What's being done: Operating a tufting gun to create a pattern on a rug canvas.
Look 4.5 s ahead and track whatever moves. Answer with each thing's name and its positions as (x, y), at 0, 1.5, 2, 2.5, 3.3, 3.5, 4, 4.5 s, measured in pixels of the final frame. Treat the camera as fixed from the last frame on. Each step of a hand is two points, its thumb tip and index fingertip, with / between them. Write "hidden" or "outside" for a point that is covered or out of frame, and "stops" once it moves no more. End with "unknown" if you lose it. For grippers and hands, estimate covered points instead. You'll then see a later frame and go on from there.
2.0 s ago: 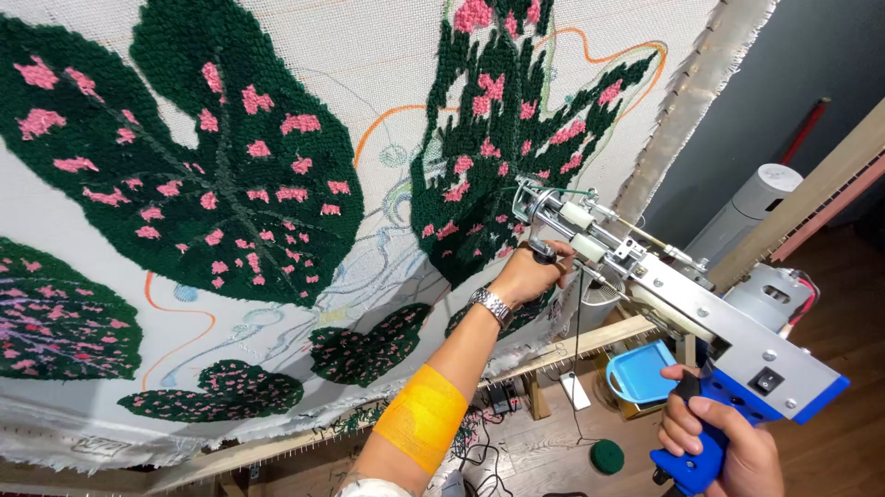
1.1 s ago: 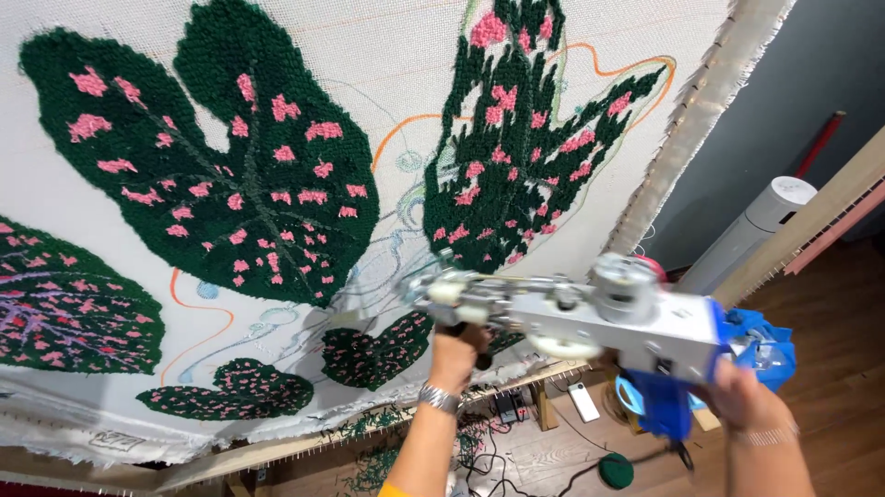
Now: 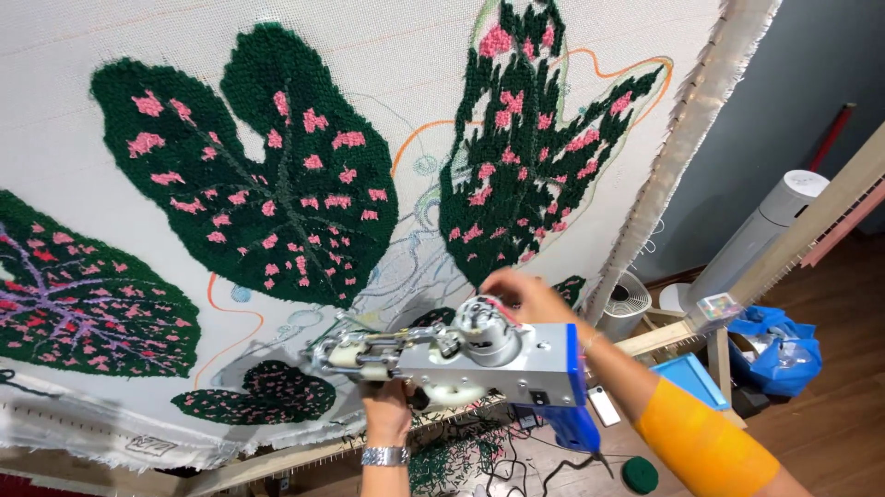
silver and blue tufting gun: (463, 362) (292, 349) (307, 357) (401, 292) (658, 279) (667, 273) (636, 264) (618, 255)
dark green yarn strand: hidden hidden (589, 175) (551, 246) (505, 333) (496, 350) stops
left hand: (402, 367)/(396, 355) (246, 400)/(242, 401) (268, 404)/(262, 400) (346, 339)/(330, 330) (531, 271)/(537, 268) (541, 264)/(543, 265) (537, 249)/(518, 257) (530, 242)/(519, 253)

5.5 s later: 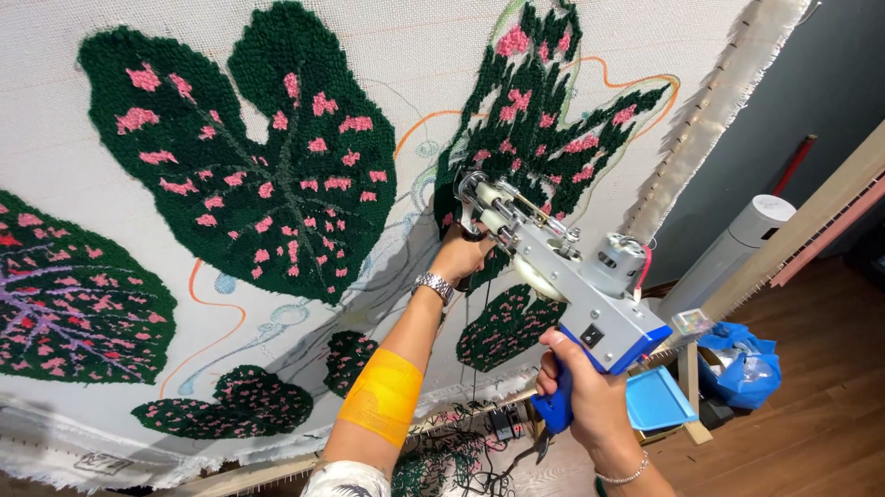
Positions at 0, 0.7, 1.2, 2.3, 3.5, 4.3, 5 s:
silver and blue tufting gun: (570, 283) (585, 278) (659, 306) (608, 292) (622, 285) (653, 304) (617, 284)
left hand: (501, 236)/(496, 245) (509, 240)/(506, 243) (551, 264)/(550, 265) (522, 257)/(519, 254) (530, 248)/(523, 246) (547, 272)/(547, 274) (532, 255)/(526, 257)
right hand: (553, 338)/(547, 343) (586, 339)/(561, 337) (682, 383)/(659, 368) (612, 360)/(591, 345) (634, 356)/(610, 338) (672, 377)/(650, 359) (624, 349)/(611, 331)

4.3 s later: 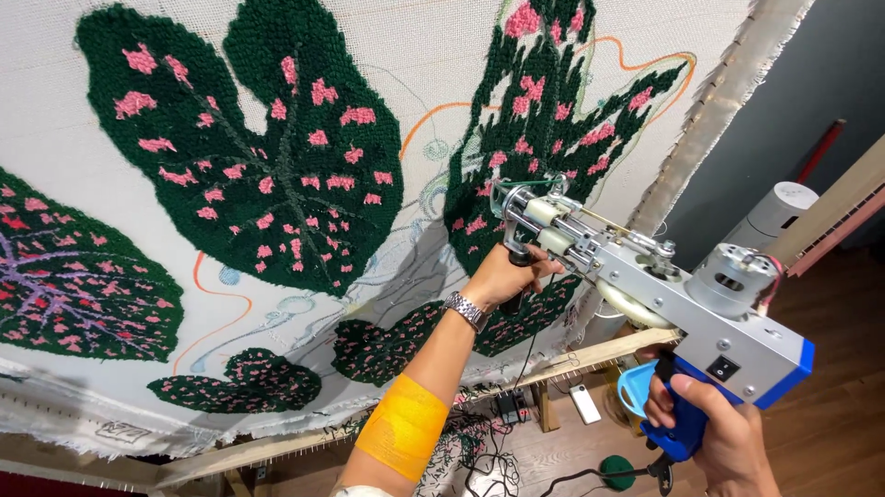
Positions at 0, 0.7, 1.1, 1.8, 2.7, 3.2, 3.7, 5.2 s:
silver and blue tufting gun: (664, 301) (627, 280) (589, 270) (648, 286) (719, 296) (692, 298) (665, 297) (592, 270)
left hand: (554, 265)/(554, 267) (539, 247)/(533, 249) (527, 232)/(516, 233) (543, 244)/(541, 244) (479, 178)/(491, 180) (513, 231)/(517, 235) (558, 270)/(556, 256) (531, 224)/(527, 212)
right hand: (680, 378)/(658, 358) (631, 348)/(618, 328) (592, 339)/(587, 333) (657, 362)/(646, 344) (739, 393)/(698, 353) (718, 395)/(690, 359) (686, 382)/(669, 358) (596, 346)/(593, 337)

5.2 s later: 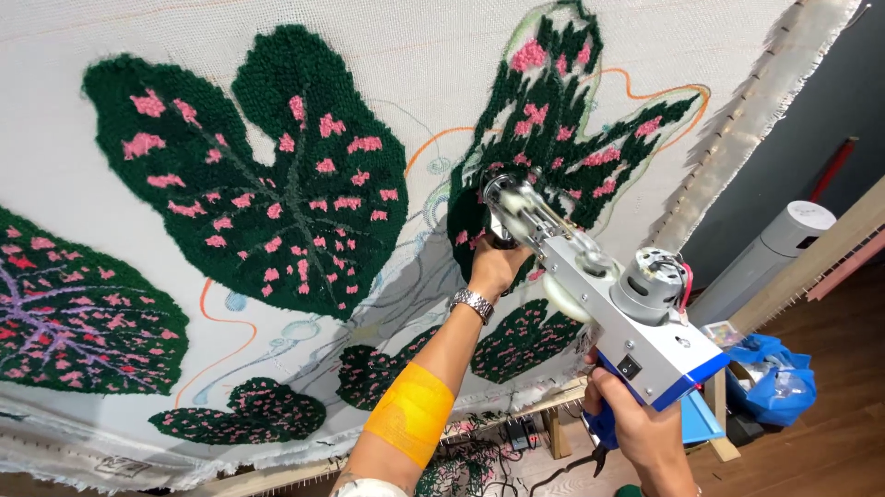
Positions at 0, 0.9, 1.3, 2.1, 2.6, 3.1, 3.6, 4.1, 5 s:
silver and blue tufting gun: (595, 293) (692, 322) (669, 323) (598, 302) (593, 294) (643, 301) (716, 313) (710, 315) (662, 317)
left hand: (533, 246)/(528, 233) (572, 276)/(571, 277) (564, 290)/(558, 290) (531, 261)/(529, 262) (531, 246)/(522, 262) (546, 265)/(546, 265) (573, 254)/(576, 253) (485, 197)/(492, 195) (560, 283)/(557, 282)
right hand: (599, 372)/(595, 362) (719, 420)/(688, 382) (695, 417)/(676, 394) (605, 379)/(601, 357) (598, 375)/(592, 361) (663, 390)/(650, 370) (736, 420)/(706, 371) (733, 419)/(705, 375) (690, 414)/(655, 378)

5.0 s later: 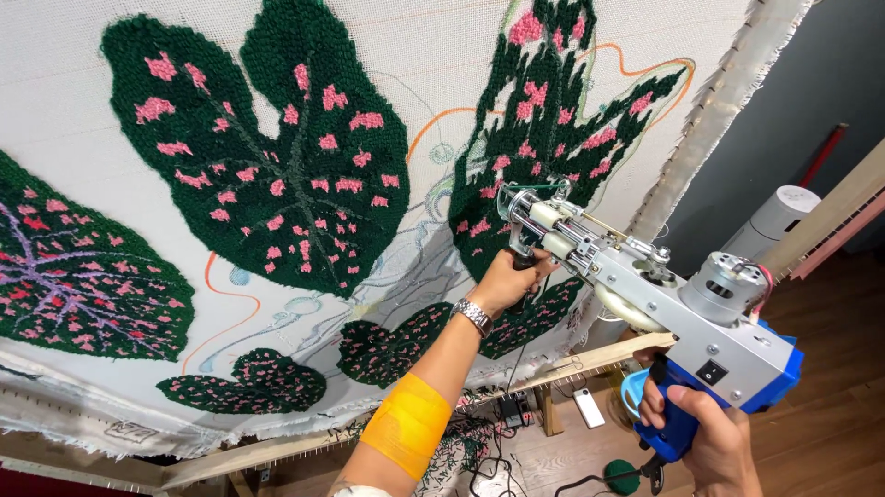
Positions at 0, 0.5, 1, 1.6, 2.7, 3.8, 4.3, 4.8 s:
silver and blue tufting gun: (653, 298) (644, 291) (588, 280) (577, 275) (687, 309) (597, 278) (605, 283) (625, 287)
left hand: (554, 267)/(551, 266) (553, 263)/(541, 269) (528, 242)/(521, 239) (518, 236)/(526, 228) (578, 271)/(573, 273) (534, 243)/(526, 253) (540, 238)/(525, 250) (548, 241)/(550, 236)
right hand: (676, 389)/(644, 356) (663, 376)/(634, 344) (588, 350)/(581, 330) (580, 350)/(575, 339) (708, 403)/(685, 370) (601, 354)/(589, 336) (603, 363)/(589, 348) (626, 366)/(607, 343)

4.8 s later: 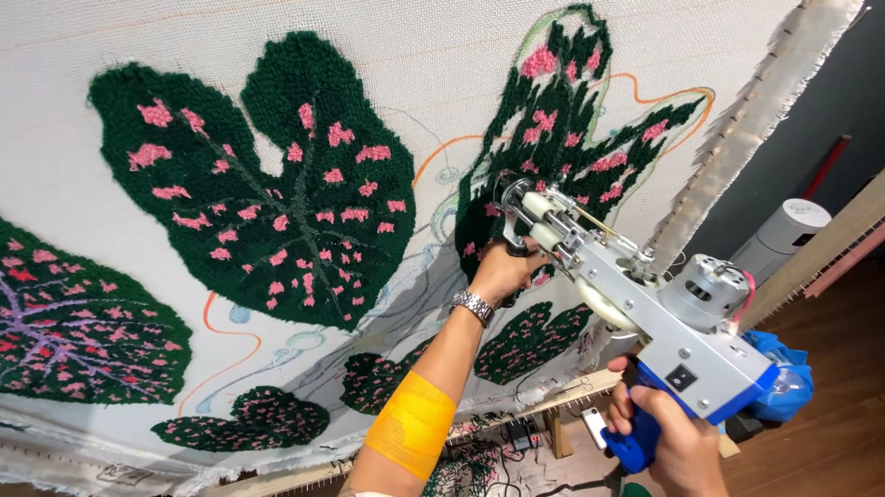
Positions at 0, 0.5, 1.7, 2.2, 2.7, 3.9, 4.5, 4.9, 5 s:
silver and blue tufting gun: (633, 306) (691, 327) (668, 318) (624, 308) (636, 304) (691, 326) (651, 312) (621, 311) (621, 311)
left hand: (551, 258)/(552, 252) (573, 266)/(566, 268) (572, 285)/(564, 291) (545, 266)/(542, 264) (546, 251)/(547, 246) (583, 291)/(575, 296) (563, 271)/(562, 272) (547, 263)/(530, 276) (549, 262)/(530, 275)
right hand: (640, 393)/(619, 367) (719, 428)/(689, 391) (696, 413)/(661, 381) (627, 392)/(612, 379) (639, 391)/(623, 375) (719, 422)/(682, 390) (668, 407)/(655, 376) (633, 402)/(620, 382) (634, 403)/(621, 382)

